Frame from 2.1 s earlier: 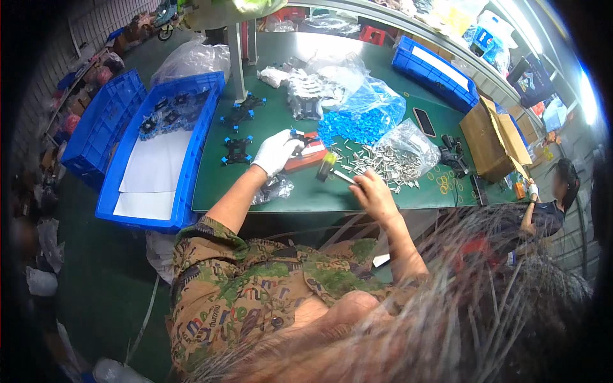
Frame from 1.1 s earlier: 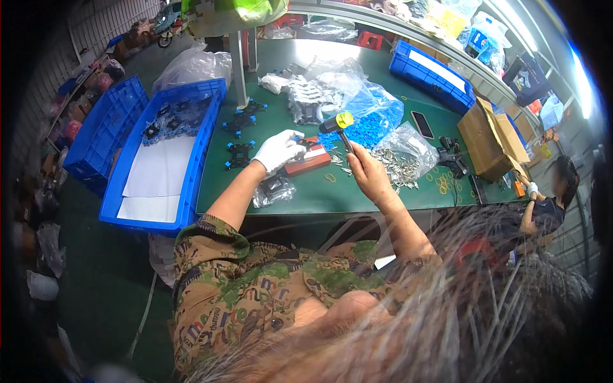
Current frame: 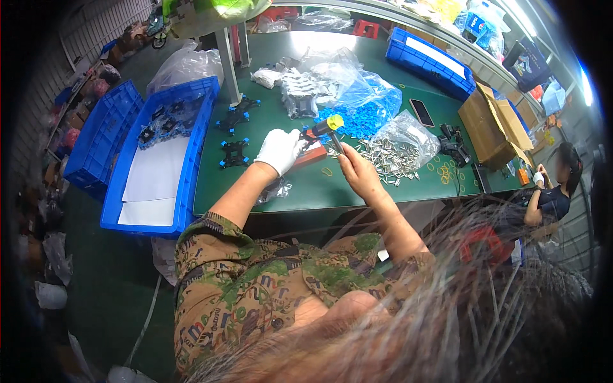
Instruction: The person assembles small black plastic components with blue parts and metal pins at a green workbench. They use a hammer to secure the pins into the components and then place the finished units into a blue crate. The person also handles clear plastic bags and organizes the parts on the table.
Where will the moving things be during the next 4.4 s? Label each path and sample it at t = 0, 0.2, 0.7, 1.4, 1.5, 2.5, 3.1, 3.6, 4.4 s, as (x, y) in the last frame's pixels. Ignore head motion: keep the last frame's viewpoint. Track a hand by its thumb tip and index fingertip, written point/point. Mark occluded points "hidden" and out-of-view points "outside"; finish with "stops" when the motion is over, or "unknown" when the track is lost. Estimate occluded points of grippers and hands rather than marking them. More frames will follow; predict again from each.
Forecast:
hammer with yellow-green tip and black grip: (339, 146) (345, 120) (343, 142) (330, 187) (328, 186) (333, 190) stops
black plastic component with four blue corners: (306, 140) (303, 141) (304, 139) (219, 173) (220, 172) (236, 133) (225, 142) stops
left hand: (305, 143)/(293, 141) (304, 143)/(292, 141) (300, 141)/(289, 140) (212, 168)/(207, 165) (213, 166)/(210, 163) (237, 130)/(233, 114) (350, 171)/(351, 152) (340, 223)/(341, 217) (272, 227)/(276, 221)
right hand: (340, 158)/(340, 146) (348, 137)/(349, 122) (344, 154)/(344, 144) (335, 192)/(338, 184) (335, 193)/(337, 184) (354, 162)/(352, 160) (375, 51)/(365, 48) (352, 65)/(342, 63) (335, 135)/(323, 141)

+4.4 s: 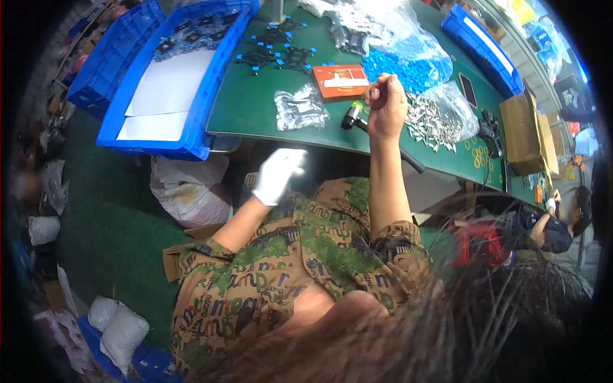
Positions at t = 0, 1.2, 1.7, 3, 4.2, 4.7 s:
black plastic X-shaped component: hidden hidden hidden (283, 123) (340, 169) (338, 172)
left hand: (295, 159)/(300, 154) (254, 151)/(253, 139) (276, 154)/(280, 144) (282, 125)/(285, 112) (341, 165)/(349, 162) (336, 166)/(343, 162)
right hand: (395, 77)/(379, 78) (334, 124)/(336, 118) (314, 123)/(311, 115) (418, 53)/(420, 48) (400, 78)/(407, 75) (394, 87)/(396, 82)

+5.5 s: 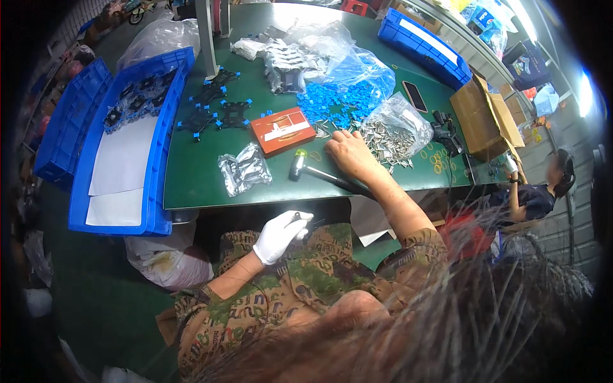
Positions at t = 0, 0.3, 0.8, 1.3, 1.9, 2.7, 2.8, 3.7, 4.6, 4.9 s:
black plastic X-shaped component: (305, 226) (299, 224) (300, 223) (294, 224) (288, 224) (289, 224) (289, 224) (293, 224) (301, 229) (307, 229)
right hand: (332, 151)/(332, 149) (334, 154)/(332, 150) (358, 152)/(365, 138) (381, 279)/(324, 277) (354, 322)/(294, 311) (338, 327)/(293, 314) (305, 269)/(289, 259) (342, 148)/(340, 143) (337, 156)/(334, 152) (336, 152)/(334, 146)

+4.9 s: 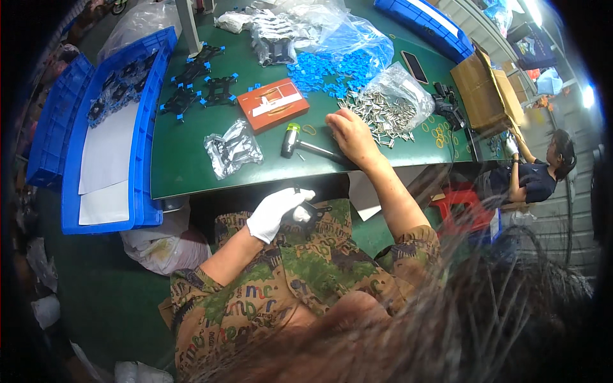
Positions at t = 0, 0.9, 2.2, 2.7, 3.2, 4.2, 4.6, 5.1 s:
black plastic X-shaped component: (303, 210) (290, 220) (283, 212) (284, 230) (283, 235) stops
left hand: (300, 197)/(311, 196) (289, 202)/(302, 209) (279, 208)/(282, 210) (277, 234)/(285, 230) (275, 236)/(286, 231) (274, 232)/(284, 231) (273, 232)/(283, 234) (277, 236)/(286, 230)
right hand: (331, 125)/(329, 119) (299, 196)/(296, 192) (295, 202)/(286, 191) (283, 218)/(278, 210) (284, 221)/(274, 213) (278, 219)/(274, 211) (279, 221)/(274, 213) (323, 99)/(320, 94)

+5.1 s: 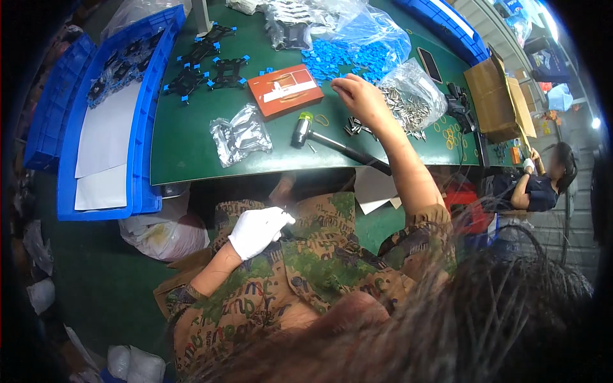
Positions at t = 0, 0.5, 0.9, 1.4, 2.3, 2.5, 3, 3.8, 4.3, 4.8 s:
black plastic X-shaped component: (285, 227) (285, 224) (285, 223) (296, 228) (300, 233) (297, 233) (270, 231) (279, 230) (287, 240) (280, 205)
small metal pin: (312, 147) (312, 147) (312, 147) (312, 147) (312, 147) (312, 147) (312, 147) (315, 159) (317, 167) (284, 200)
small blue plastic cap: hidden (328, 90) (316, 130) (297, 201) (295, 225) (295, 226) (273, 234) (265, 233) hidden hidden
left hand: (280, 228)/(291, 222) (279, 225)/(289, 223) (279, 225)/(288, 224) (294, 229)/(293, 231) (298, 238)/(294, 239) (296, 240)/(296, 242) (269, 222)/(279, 222) (276, 228)/(293, 222) (286, 243)/(300, 230) (284, 205)/(288, 200)
right hand: (336, 89)/(334, 84) (336, 84)/(333, 80) (326, 87)/(336, 88) (306, 203)/(306, 199) (298, 228)/(307, 227) (297, 228)/(315, 236) (312, 190)/(308, 181) (332, 177)/(318, 163) (328, 181)/(319, 171) (298, 212)/(290, 206)

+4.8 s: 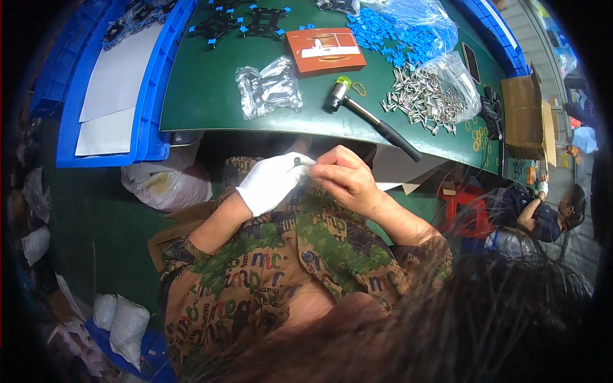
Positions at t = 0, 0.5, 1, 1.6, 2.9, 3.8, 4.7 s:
black plastic X-shaped component: (299, 169) (299, 179) (299, 189) (298, 188) (302, 193) (313, 194) (310, 203)
left hand: (304, 170)/(309, 166) (298, 174)/(298, 171) (294, 183)/(303, 189) (293, 186)/(302, 189) (299, 182)/(306, 189) (307, 194)/(306, 194) (303, 208)/(302, 203)
right hand: (318, 181)/(312, 172) (306, 170)/(302, 156) (307, 173)/(295, 164) (309, 174)/(306, 163) (367, 62)/(380, 70) (321, 184)/(321, 180) (316, 200)/(322, 194)

